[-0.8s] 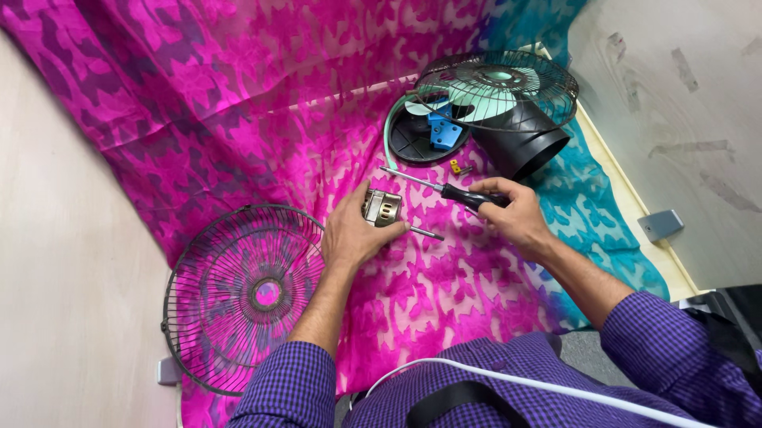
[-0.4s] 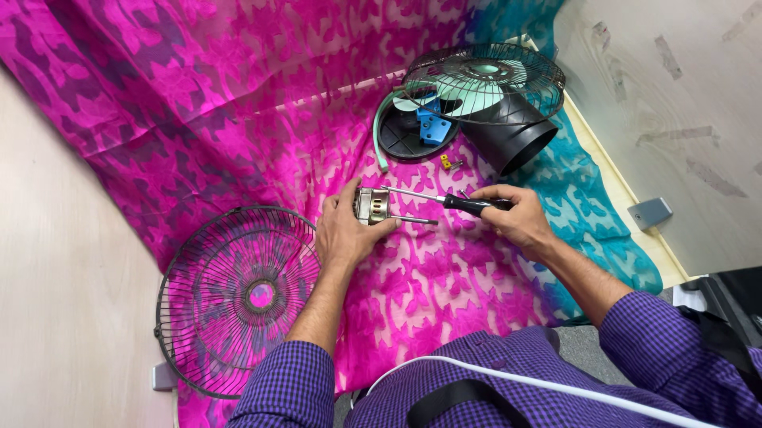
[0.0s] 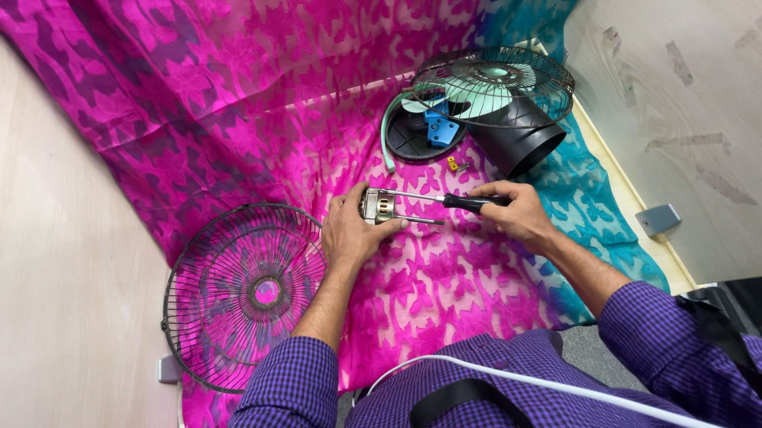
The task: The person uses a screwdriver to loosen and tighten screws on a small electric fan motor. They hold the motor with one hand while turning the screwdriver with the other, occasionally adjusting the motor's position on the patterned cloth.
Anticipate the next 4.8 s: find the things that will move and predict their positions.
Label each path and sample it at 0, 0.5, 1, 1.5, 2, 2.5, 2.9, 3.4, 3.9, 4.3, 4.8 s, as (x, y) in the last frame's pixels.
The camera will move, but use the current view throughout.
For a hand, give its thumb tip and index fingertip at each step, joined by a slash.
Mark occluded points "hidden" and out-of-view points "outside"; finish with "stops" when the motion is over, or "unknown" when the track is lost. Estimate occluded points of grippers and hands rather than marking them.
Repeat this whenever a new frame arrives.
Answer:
left hand: (407, 226)/(360, 183) (404, 228)/(359, 186) (392, 237)/(360, 190) (391, 239)/(360, 195) (392, 239)/(361, 196) (391, 242)/(369, 206) stops
right hand: (484, 211)/(473, 197) (485, 175)/(487, 171) (494, 169)/(495, 176) (491, 167)/(493, 169) (493, 165)/(481, 166) (496, 167)/(495, 173) (506, 170)/(499, 178) (510, 175)/(505, 175) (509, 175)/(504, 174) (508, 166)/(509, 177) (505, 170)/(515, 171)

